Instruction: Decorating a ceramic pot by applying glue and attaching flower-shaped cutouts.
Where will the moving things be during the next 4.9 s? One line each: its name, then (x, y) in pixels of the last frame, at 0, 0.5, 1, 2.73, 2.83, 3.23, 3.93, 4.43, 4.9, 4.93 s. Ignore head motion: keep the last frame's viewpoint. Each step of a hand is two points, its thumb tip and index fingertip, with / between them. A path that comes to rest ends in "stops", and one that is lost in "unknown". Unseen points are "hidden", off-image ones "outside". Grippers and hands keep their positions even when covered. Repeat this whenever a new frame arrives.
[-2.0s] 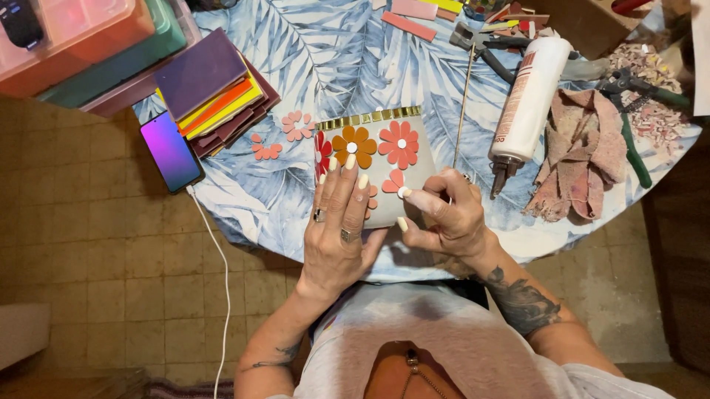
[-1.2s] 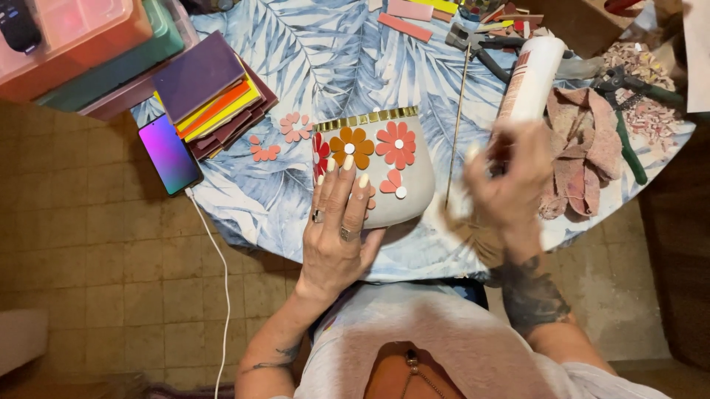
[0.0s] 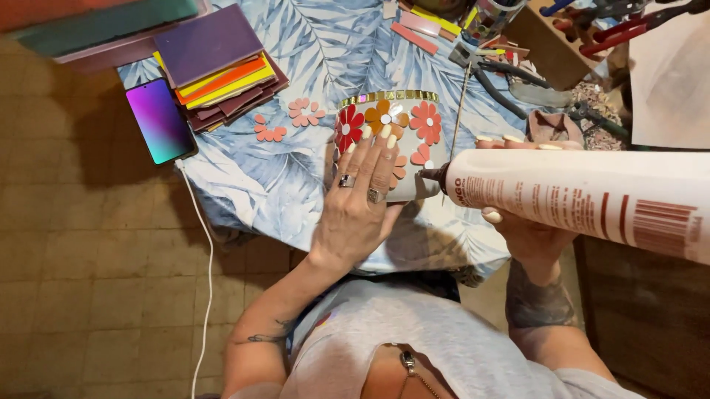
white glue bottle: (577, 194) (569, 201) (572, 221) (561, 263) (560, 261) (556, 259) (491, 113) (484, 132) stops
ceramic pot with flowers: (390, 147) (389, 145) (390, 145) (406, 143) (409, 142) (418, 141) (409, 140) (386, 143) (389, 134) (389, 134)
left hand: (404, 206)/(392, 148) (402, 204)/(390, 145) (403, 204)/(391, 147) (408, 197)/(398, 147) (407, 197)/(399, 147) (419, 193)/(406, 148) (415, 195)/(401, 146) (399, 201)/(386, 143) (399, 180)/(387, 137) (399, 183)/(387, 137)
right hand: (573, 211)/(556, 152) (534, 207)/(511, 155) (488, 231)/(529, 168) (487, 223)/(506, 195) (471, 191)/(494, 173) (441, 179)/(461, 173) (490, 126)/(508, 111) (319, 94)/(307, 89) (288, 123)/(280, 120) (288, 122)/(282, 120)

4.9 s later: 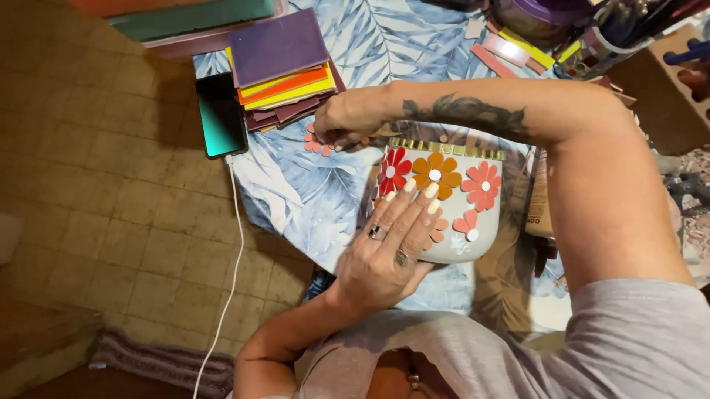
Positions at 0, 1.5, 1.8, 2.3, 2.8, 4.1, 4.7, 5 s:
ceramic pot with flowers: (437, 201) (463, 206) stops
coral petal cutout: (328, 144) (455, 244) stops
left hand: (437, 251)/(432, 210) (454, 257)/(454, 216) (454, 257)/(455, 217) (454, 261)/(455, 221) (451, 261)/(454, 220) stops
right hand: (337, 147)/(332, 143) (467, 287)/(474, 254) (462, 283)/(474, 248) (461, 282)/(476, 247) (462, 280)/(474, 247) (461, 280)/(473, 246) (463, 279)/(473, 247) (468, 287)/(481, 251)

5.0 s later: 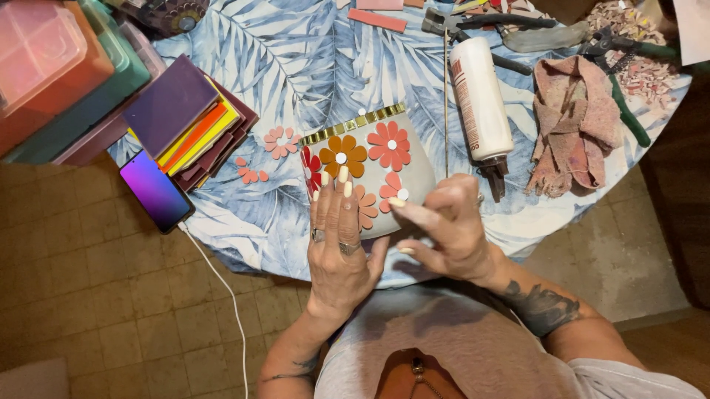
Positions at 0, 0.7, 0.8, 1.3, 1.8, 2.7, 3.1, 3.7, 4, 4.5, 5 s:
ceramic pot with flowers: (367, 173) (353, 182) (347, 177) (343, 170) (360, 180) (367, 181) stops
coral petal cutout: (241, 162) (241, 162) (241, 162) (233, 162) (441, 90) (403, 217) (402, 220) stops
left hand: (386, 224)/(355, 193) (377, 230)/(344, 194) (368, 224)/(343, 193) (360, 216)/(342, 190) (382, 227)/(348, 200) (386, 228)/(355, 198) (385, 231)/(357, 199) stops
right hand: (403, 243)/(400, 204) (275, 116)/(258, 120) (263, 138)/(237, 146) (242, 159)/(236, 150) (429, 98)/(434, 78) (401, 228)/(409, 225) (404, 228)/(405, 230) (404, 225)/(405, 228) (405, 226)/(405, 227) (410, 234)/(410, 226) (409, 235)/(409, 228)

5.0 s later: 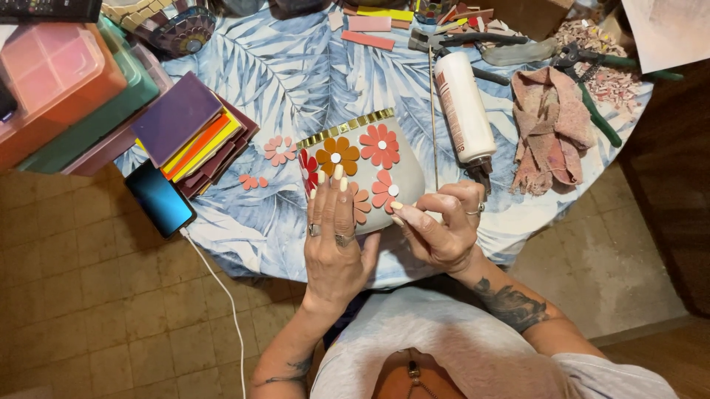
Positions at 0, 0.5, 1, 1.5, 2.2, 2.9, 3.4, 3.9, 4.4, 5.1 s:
right hand: (397, 215)/(397, 210) (396, 209)/(396, 210) (395, 209)/(397, 209) (417, 199)/(411, 194) (413, 202)/(407, 195) (399, 216)/(392, 210) (398, 218)/(393, 211) (411, 245)/(402, 233) (408, 254)/(408, 237) (402, 251)/(407, 234)

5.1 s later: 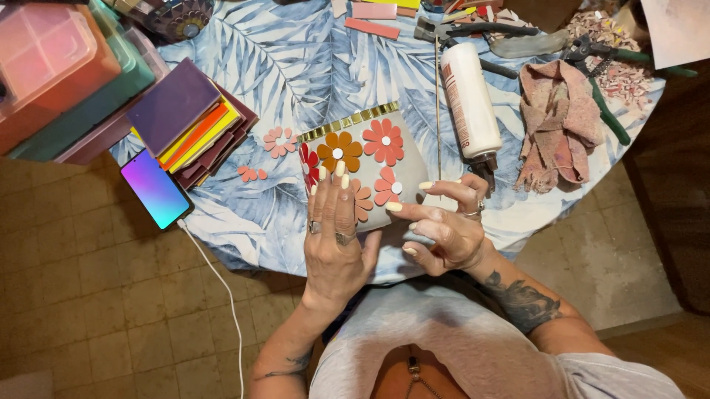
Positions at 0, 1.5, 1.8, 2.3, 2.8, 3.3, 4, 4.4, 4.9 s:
white glue bottle: (470, 104) (470, 104) (470, 104) (470, 104) (470, 104) (470, 104) (470, 97) (576, 51) (574, 116)
left hand: (380, 219)/(351, 185) (398, 208)/(363, 179) (396, 209)/(363, 180) (395, 209)/(362, 181) (395, 208)/(361, 182) (396, 209)/(361, 181) (413, 223)/(365, 185) (402, 218)/(361, 188) (400, 217)/(360, 184)
right hand: (405, 251)/(411, 233) (415, 205)/(406, 199) (416, 205)/(407, 199) (411, 209)/(403, 206) (415, 202)/(405, 199) (418, 189)/(409, 185) (452, 130)/(500, 107) (527, 101)/(530, 61) (464, 168)/(539, 82)

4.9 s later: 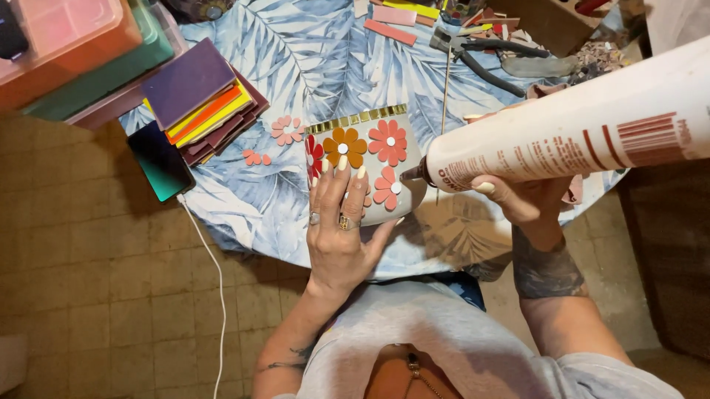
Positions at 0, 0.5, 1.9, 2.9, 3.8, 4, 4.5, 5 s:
white glue bottle: (571, 131) (571, 145) (580, 168) (449, 107) (458, 115) stops
coral petal cutout: (266, 160) (266, 160) (266, 160) (266, 160) (263, 153) (267, 138) (412, 94) (415, 167)
right hand: (464, 171)/(542, 97) (451, 170)/(519, 104) (532, 138)/(492, 140) (430, 76)/(464, 59) (264, 155)/(266, 142) (277, 143)/(278, 136) (404, 87)/(407, 86) (422, 168)/(423, 175)

